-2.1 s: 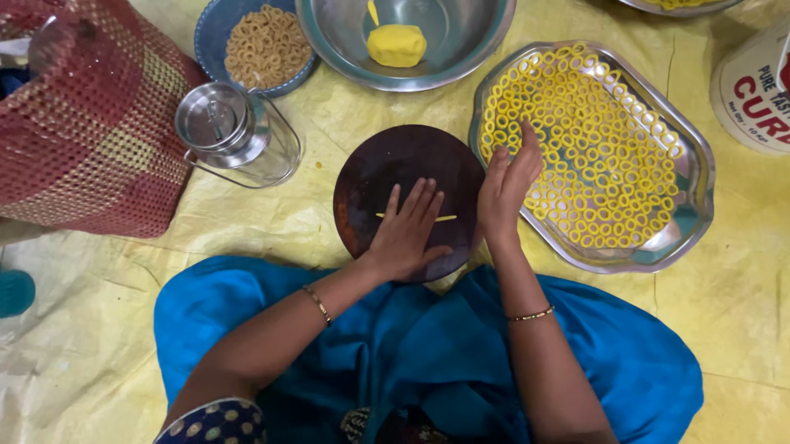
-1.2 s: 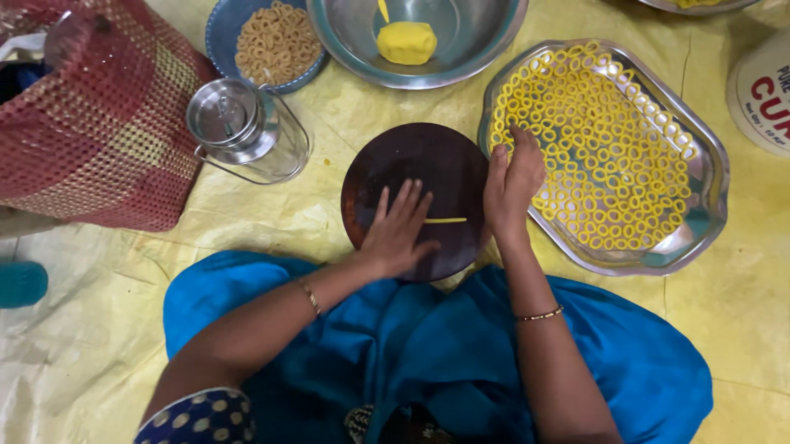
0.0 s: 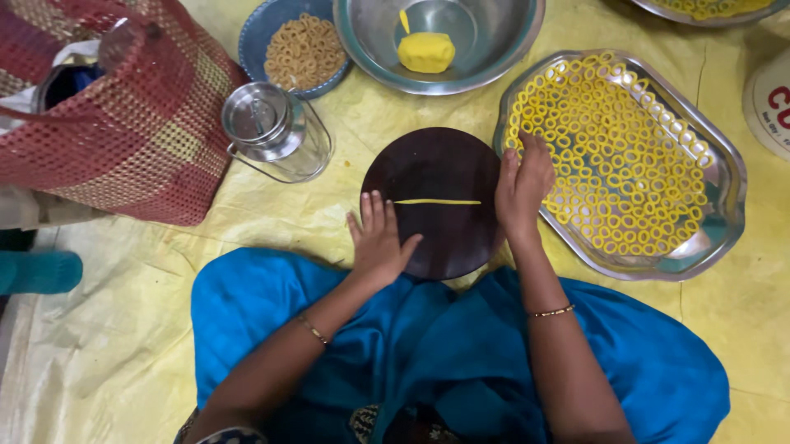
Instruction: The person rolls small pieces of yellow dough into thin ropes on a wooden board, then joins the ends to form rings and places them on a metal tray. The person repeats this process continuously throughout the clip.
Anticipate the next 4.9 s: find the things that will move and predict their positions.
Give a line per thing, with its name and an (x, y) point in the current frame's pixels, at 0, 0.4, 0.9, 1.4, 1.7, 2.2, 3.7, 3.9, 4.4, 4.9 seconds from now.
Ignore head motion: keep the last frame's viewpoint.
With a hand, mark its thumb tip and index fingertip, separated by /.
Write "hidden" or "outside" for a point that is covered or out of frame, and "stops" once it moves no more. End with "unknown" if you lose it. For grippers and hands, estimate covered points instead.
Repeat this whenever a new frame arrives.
thin yellow dough rope: (434, 201) (435, 201) (434, 201) (433, 202) (440, 193) (435, 207) (433, 203) (434, 181) (432, 214) (434, 180)
left hand: (419, 235)/(385, 199) (418, 227)/(396, 200) (405, 213)/(392, 190) (426, 190)/(406, 152) (446, 180)/(428, 137) (448, 221)/(443, 172) (482, 211)/(463, 161) (485, 156)/(462, 112) (485, 253)/(484, 198) (496, 159)/(483, 113)
right hand: (509, 150)/(524, 133) (508, 152)/(523, 133) (507, 152)/(520, 134) (505, 153)/(519, 136) (502, 154)/(510, 138) (501, 153)/(505, 138) (506, 150)/(509, 135) (504, 150)/(507, 135) (514, 147)/(517, 131) (520, 143)/(522, 128)

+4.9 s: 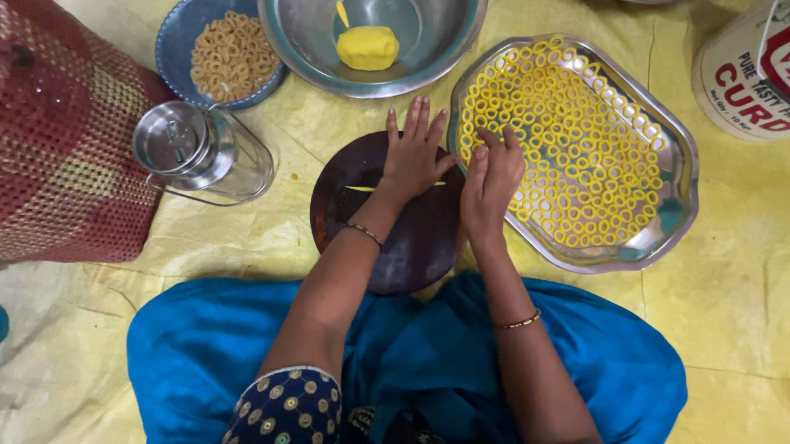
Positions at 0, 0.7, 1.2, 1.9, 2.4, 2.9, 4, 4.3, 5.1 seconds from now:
thin yellow dough rope: (396, 186) (400, 231) (398, 197) (404, 211) (397, 211) (399, 208) (401, 195) (399, 216) (398, 183)
left hand: (460, 160)/(442, 112) (479, 246)/(474, 198) (479, 171)/(475, 132) (366, 238)/(346, 198) (380, 254)/(363, 210) (385, 249)/(357, 204) (393, 216)/(364, 172) (384, 263)/(356, 212) (408, 160)/(398, 110)
right hand: (481, 150)/(482, 131) (485, 150)/(490, 130) (483, 150)/(488, 130) (487, 155)/(488, 139) (489, 156)/(486, 145) (487, 156)/(493, 141) (482, 154)/(492, 136) (481, 157)/(491, 140) (466, 160)/(476, 139)

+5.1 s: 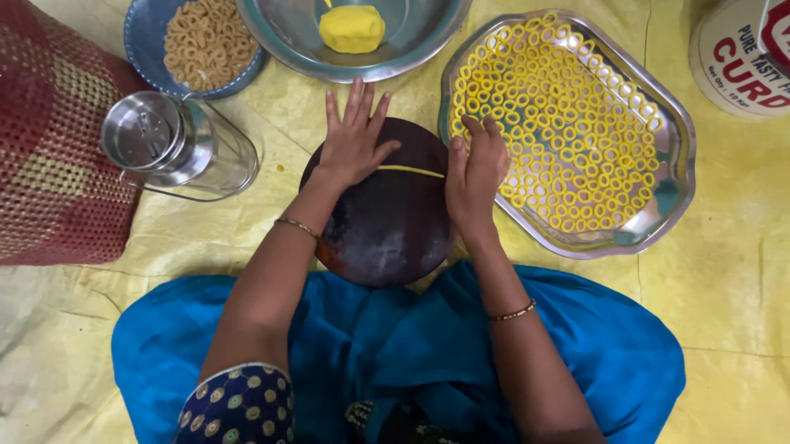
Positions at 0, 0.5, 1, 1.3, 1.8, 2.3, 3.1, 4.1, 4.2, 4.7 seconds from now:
thin yellow dough rope: (390, 168) (393, 213) (391, 181) (392, 211) (392, 192) (391, 210) (395, 207) (397, 222) (399, 232) (391, 195)
left hand: (400, 144)/(388, 92) (403, 261)/(408, 202) (438, 157)/(422, 103) (440, 229)/(433, 170) (450, 180)/(435, 125) (473, 236)/(457, 177) (434, 217)/(419, 165) (395, 243)/(390, 188) (393, 272)/(389, 213) (398, 156)/(362, 110)

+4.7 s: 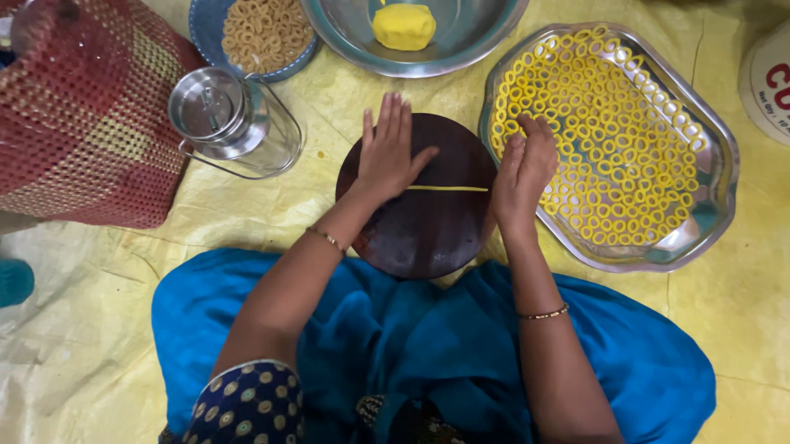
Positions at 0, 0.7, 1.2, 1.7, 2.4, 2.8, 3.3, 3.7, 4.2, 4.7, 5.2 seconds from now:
thin yellow dough rope: (425, 187) (428, 232) (424, 187) (423, 217) (418, 201) (418, 204) (425, 203) (427, 208) (426, 200) (434, 190) (431, 207)
left hand: (436, 150)/(405, 101) (447, 256)/(433, 199) (458, 157)/(434, 105) (463, 256)/(447, 194) (482, 205)/(462, 147) (504, 203)/(481, 145) (515, 211)/(497, 153) (533, 205)/(524, 147) (517, 236)/(511, 174) (436, 177)/(414, 126) (432, 238)/(424, 182)
right hand: (516, 136)/(522, 119) (508, 138)/(514, 120) (507, 138)/(514, 120) (510, 135)/(516, 116) (599, 129)/(595, 103) (619, 127)/(620, 99) (604, 125)/(613, 98) (600, 125)/(607, 99) (591, 126)/(598, 102) (582, 126)/(592, 102) (576, 127)/(584, 105)

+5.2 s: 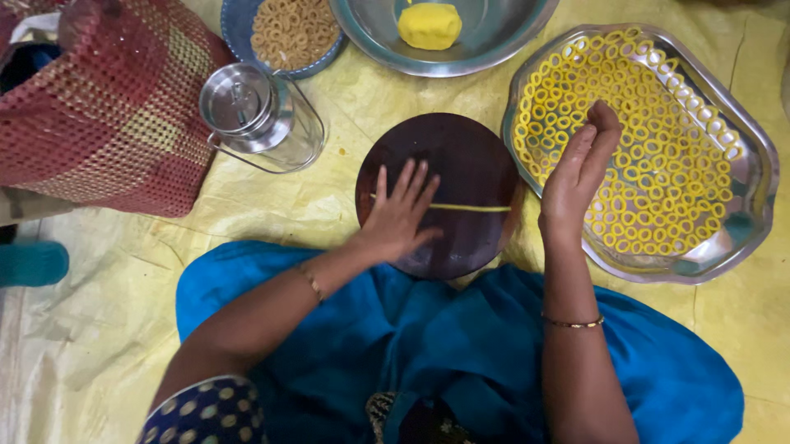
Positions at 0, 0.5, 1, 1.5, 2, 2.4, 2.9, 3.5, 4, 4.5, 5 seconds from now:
thin yellow dough rope: (441, 206) (440, 187) (440, 198) (436, 172) (436, 198) (436, 172) (432, 198) (433, 196) (428, 187) stops
left hand: (440, 236)/(434, 180) (429, 158)/(408, 111) (435, 219)/(422, 159) (471, 141)/(450, 93) (485, 241)/(483, 180) (497, 158)/(480, 105) (512, 218)/(509, 162) (525, 217)/(519, 159) (340, 200)/(343, 202) (342, 198)/(321, 179) (389, 284)/(401, 284)
right hand: (589, 128)/(599, 105) (589, 128)/(598, 107) (587, 128)/(595, 107) (592, 125)/(601, 105) (589, 128)/(598, 106) (591, 126)/(599, 105) (595, 128)/(602, 107) (593, 131)/(600, 109) (550, 139)/(559, 128) (516, 193)/(558, 180) (480, 235)/(490, 228)

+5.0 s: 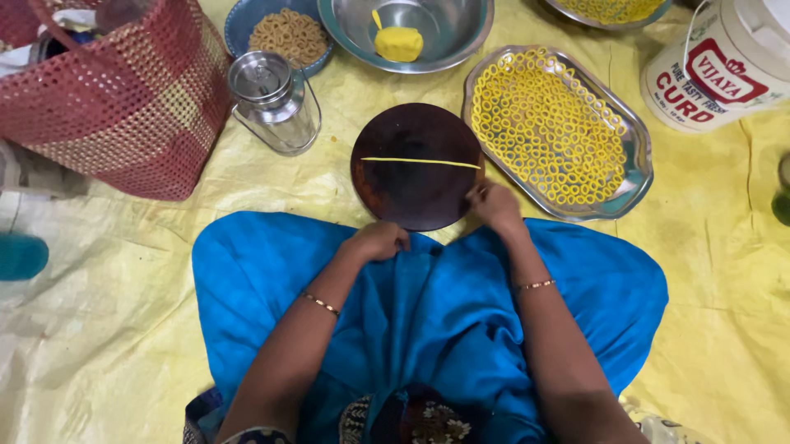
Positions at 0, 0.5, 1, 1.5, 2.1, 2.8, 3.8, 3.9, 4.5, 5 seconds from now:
thin yellow dough rope: (421, 160) (421, 160) (421, 160) (421, 160) (425, 163) (437, 161) (435, 163) (435, 162) (439, 163) (427, 168)
left hand: (396, 247)/(406, 247) (415, 266)/(415, 265) (406, 269)/(412, 266) (425, 204)/(424, 202) (452, 165)/(452, 156) (448, 164)/(440, 163) (435, 162)/(437, 158) (435, 162)/(437, 157) (444, 157)/(445, 160) (431, 151)/(432, 163)
right hand: (470, 196)/(475, 193) (429, 271)/(415, 267) (426, 258)/(418, 256) (490, 169)/(493, 160) (488, 166)/(488, 162) (475, 159)/(474, 154) (449, 162)/(452, 146) (449, 163)/(454, 145) (447, 162)/(456, 147) (446, 160)/(447, 152)

